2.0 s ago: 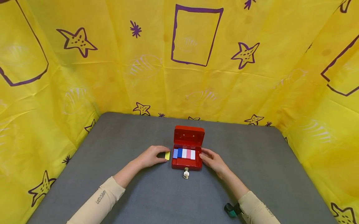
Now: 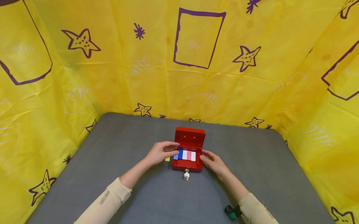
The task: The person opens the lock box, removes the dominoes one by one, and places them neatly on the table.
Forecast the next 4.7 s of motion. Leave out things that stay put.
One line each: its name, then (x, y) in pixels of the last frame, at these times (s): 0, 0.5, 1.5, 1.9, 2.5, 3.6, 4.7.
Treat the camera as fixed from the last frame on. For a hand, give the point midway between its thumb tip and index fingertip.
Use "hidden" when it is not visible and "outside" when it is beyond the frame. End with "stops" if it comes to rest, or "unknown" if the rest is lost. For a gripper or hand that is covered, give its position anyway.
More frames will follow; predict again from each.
left hand: (176, 150) (184, 153) (191, 158) (192, 159) (193, 162) stops

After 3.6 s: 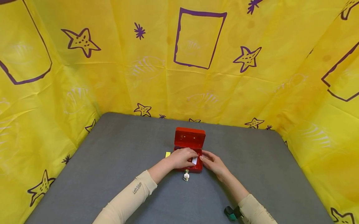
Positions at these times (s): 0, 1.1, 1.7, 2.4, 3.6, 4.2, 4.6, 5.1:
white domino: (195, 160) (195, 160) (193, 157) (184, 154) (162, 155) stops
left hand: (196, 163) (196, 163) (193, 159) (184, 157) (162, 157) stops

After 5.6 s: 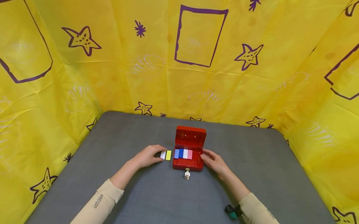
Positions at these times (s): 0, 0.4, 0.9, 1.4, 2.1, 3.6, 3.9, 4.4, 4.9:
left hand: (163, 156) (163, 156) (164, 155) (165, 152) (171, 151) (190, 157) (191, 158) (191, 160) (194, 161)

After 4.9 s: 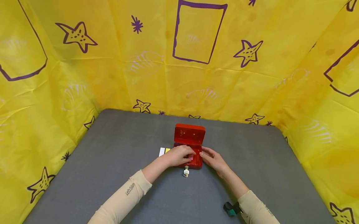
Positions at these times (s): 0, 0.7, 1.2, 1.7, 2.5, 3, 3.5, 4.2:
pink domino: (191, 156) (191, 156) (191, 156) (191, 153) (180, 149) (171, 148) (163, 149) (157, 150)
left hand: (192, 159) (191, 157) (191, 157) (191, 155) (179, 150) (169, 150) (161, 150) (156, 151)

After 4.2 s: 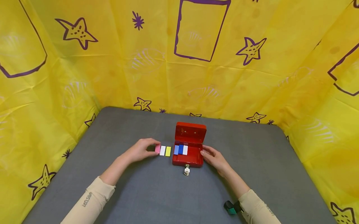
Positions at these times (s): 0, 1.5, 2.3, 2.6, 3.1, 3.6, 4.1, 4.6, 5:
left hand: (157, 150) (156, 151) (156, 150) (157, 149) (159, 147) (162, 146) (171, 146) (180, 148) (186, 151)

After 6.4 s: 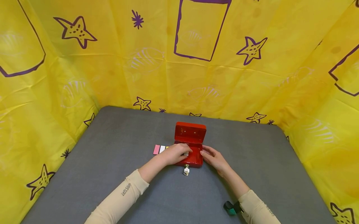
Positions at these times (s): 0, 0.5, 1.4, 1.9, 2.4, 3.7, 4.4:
white domino: (186, 153) (188, 153) (188, 154) (189, 153) (188, 151) (171, 148) (162, 150)
left hand: (189, 156) (190, 156) (188, 156) (189, 155) (188, 153) (171, 150) (161, 152)

